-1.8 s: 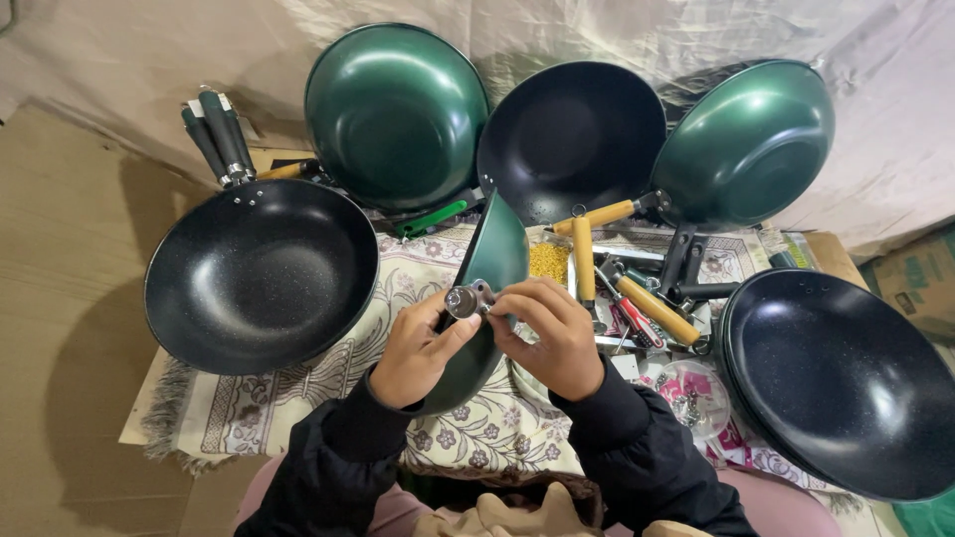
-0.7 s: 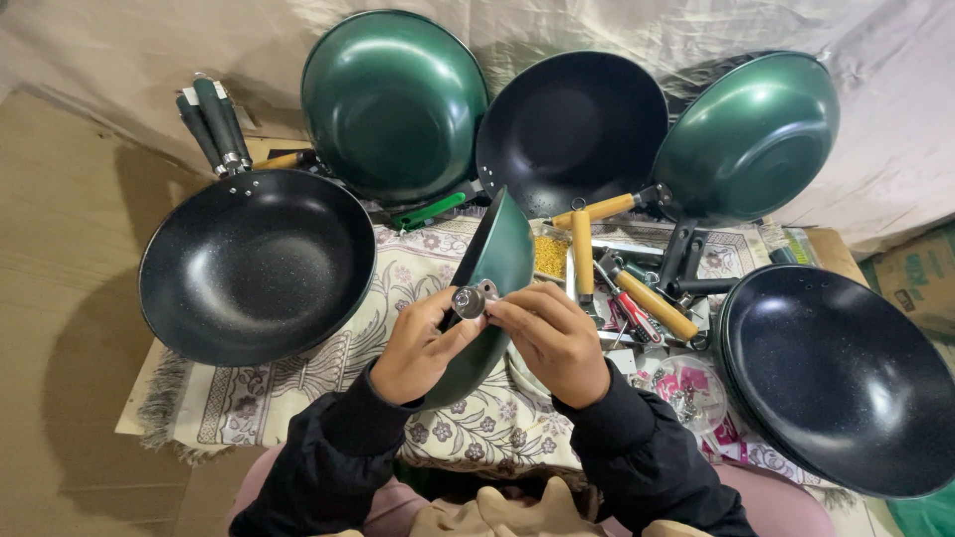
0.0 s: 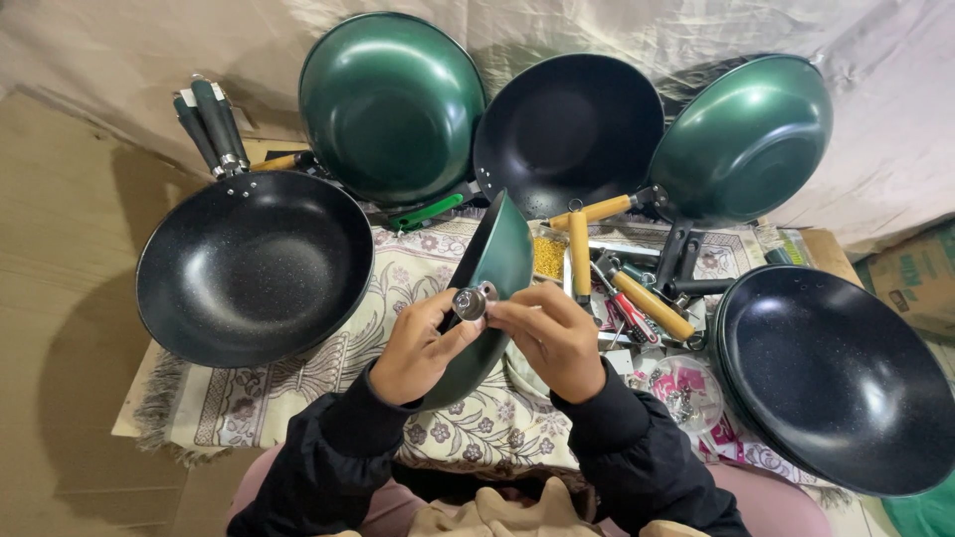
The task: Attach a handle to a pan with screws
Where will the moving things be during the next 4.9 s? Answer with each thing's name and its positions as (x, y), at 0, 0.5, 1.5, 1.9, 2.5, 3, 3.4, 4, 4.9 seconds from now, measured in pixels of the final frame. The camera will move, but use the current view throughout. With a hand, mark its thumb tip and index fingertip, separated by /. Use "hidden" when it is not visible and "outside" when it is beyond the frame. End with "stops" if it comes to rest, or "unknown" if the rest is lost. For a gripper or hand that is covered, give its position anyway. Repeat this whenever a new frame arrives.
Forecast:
metal handle bracket: (472, 303) (478, 307) (482, 309) (481, 309) (484, 311) stops
left hand: (488, 303)/(474, 329) (493, 309)/(481, 329) (503, 310)/(484, 336) (496, 311)/(486, 334) (494, 318)/(482, 338) (495, 319)/(483, 336) (493, 322)/(481, 338) (498, 321)/(485, 340) (500, 319)/(486, 339)
right hand: (493, 309)/(487, 307) (497, 314)/(494, 312) (505, 316)/(500, 312) (506, 317)/(502, 314) (507, 319)/(500, 319) (510, 316)/(501, 310) (506, 324)/(509, 318) stops

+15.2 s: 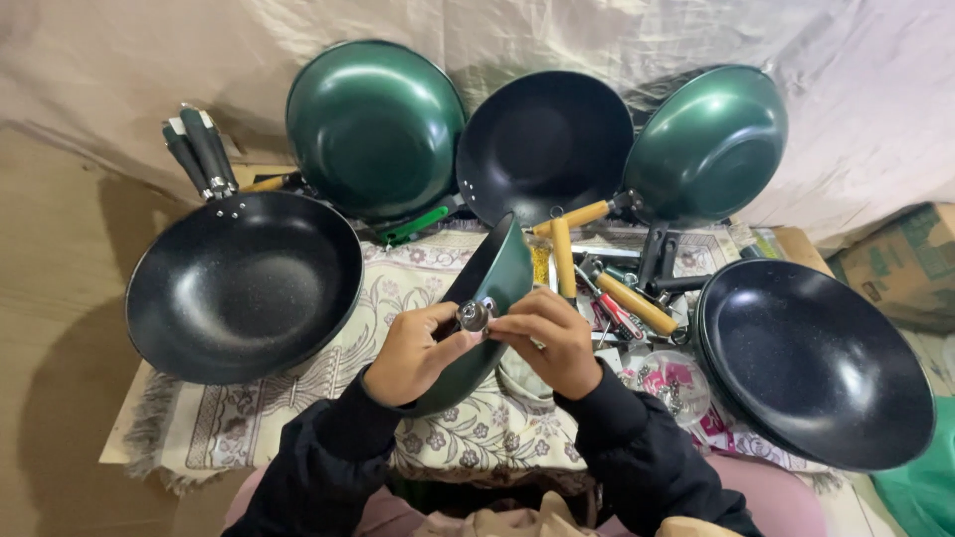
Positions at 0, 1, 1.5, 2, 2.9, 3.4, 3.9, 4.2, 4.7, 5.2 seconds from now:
green pan with black interior, no handle: (477, 306) (470, 304) (461, 302) (454, 299) (450, 303) (453, 305) (456, 312) stops
metal handle bracket: (475, 315) (475, 311) (471, 303) (464, 307) (471, 310) (471, 308) (474, 316) (478, 318) (484, 314) (508, 329)
left hand: (478, 329)/(466, 346) (476, 345)/(477, 325) (471, 315)/(467, 323) (465, 316)/(459, 326) (465, 322)/(466, 325) (468, 317)/(469, 323) (473, 333)/(473, 330) (473, 335)/(474, 332) (477, 329)/(475, 327) (500, 342)/(499, 326)
right hand: (489, 321)/(489, 321) (488, 325)/(481, 319) (479, 322)/(486, 317) (480, 320)/(474, 317) (496, 306)/(492, 297) (481, 323)/(486, 317) (488, 328)/(491, 323) (498, 316)/(501, 305) (497, 320)/(500, 310) (515, 326)/(518, 318)

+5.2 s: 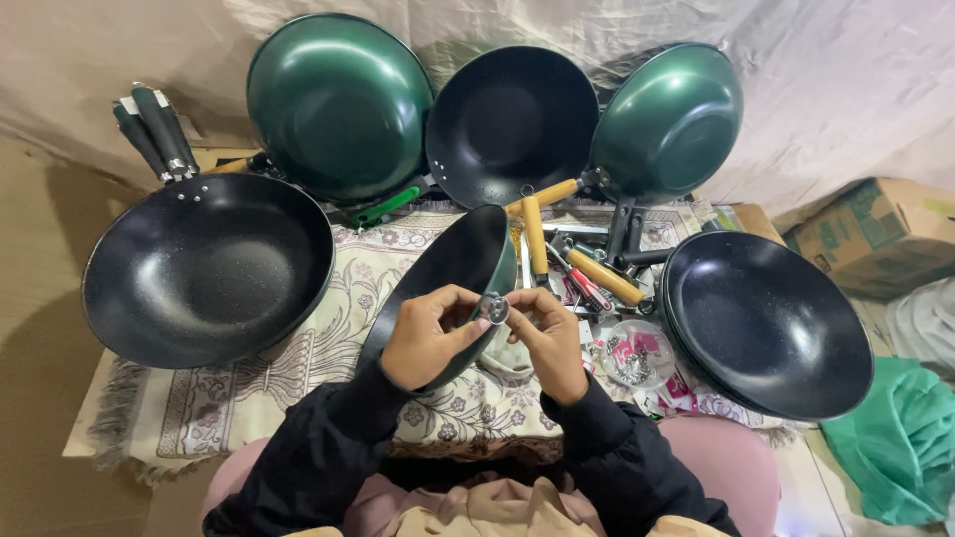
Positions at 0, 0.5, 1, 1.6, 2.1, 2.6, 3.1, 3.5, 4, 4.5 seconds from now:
green pan with black interior, no handle: (445, 295) (458, 312) (453, 316) (430, 307) stops
metal handle bracket: (494, 309) (534, 342) (543, 364) hidden hidden hidden hidden hidden hidden hidden
left hand: (487, 322)/(486, 306) (516, 351)/(520, 333) (531, 377)/(529, 362) (572, 355)/(575, 340) (583, 345)/(574, 338) (576, 351)/(572, 340) (575, 349)/(575, 337) (562, 329)/(568, 321) (504, 324)/(504, 312) (513, 332)/(511, 325)
right hand: (501, 306)/(503, 299) (539, 292)/(532, 306) (531, 330)/(544, 337) (599, 317)/(598, 313) (582, 335)/(578, 325) (576, 331)/(577, 329) (575, 325)/(579, 325) (586, 309)/(593, 306) (511, 317)/(513, 308) (513, 333)/(512, 327)

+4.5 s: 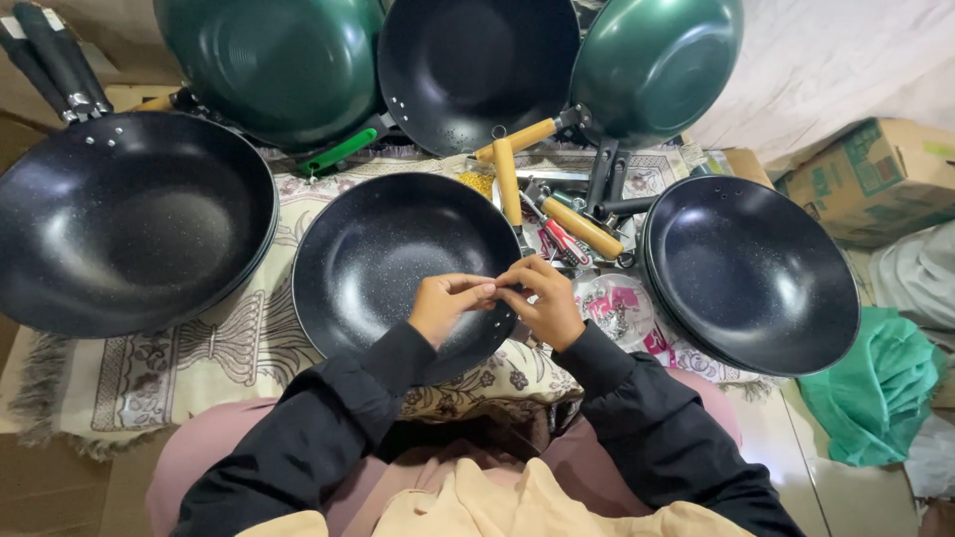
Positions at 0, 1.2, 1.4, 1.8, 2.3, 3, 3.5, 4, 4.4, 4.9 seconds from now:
small silver screw: (495, 285) (492, 317) (495, 319) (493, 317) hidden hidden hidden (496, 311) hidden hidden
left hand: (497, 288)/(495, 280) (486, 329)/(496, 313) (487, 331)/(497, 313) (485, 326)/(497, 309) (482, 327)/(493, 311) (487, 326)/(486, 314) (488, 327)/(491, 314) (487, 325)/(489, 306) (506, 286)/(513, 269) (593, 297)/(593, 295)
right hand: (497, 288)/(496, 282) (509, 309)/(528, 288) (499, 311)/(520, 288) (502, 312)/(520, 290) (499, 315)/(517, 288) (502, 311)/(517, 286) (504, 310)/(519, 286) (505, 310)/(520, 278) (608, 278)/(605, 264) (602, 297)/(603, 298)

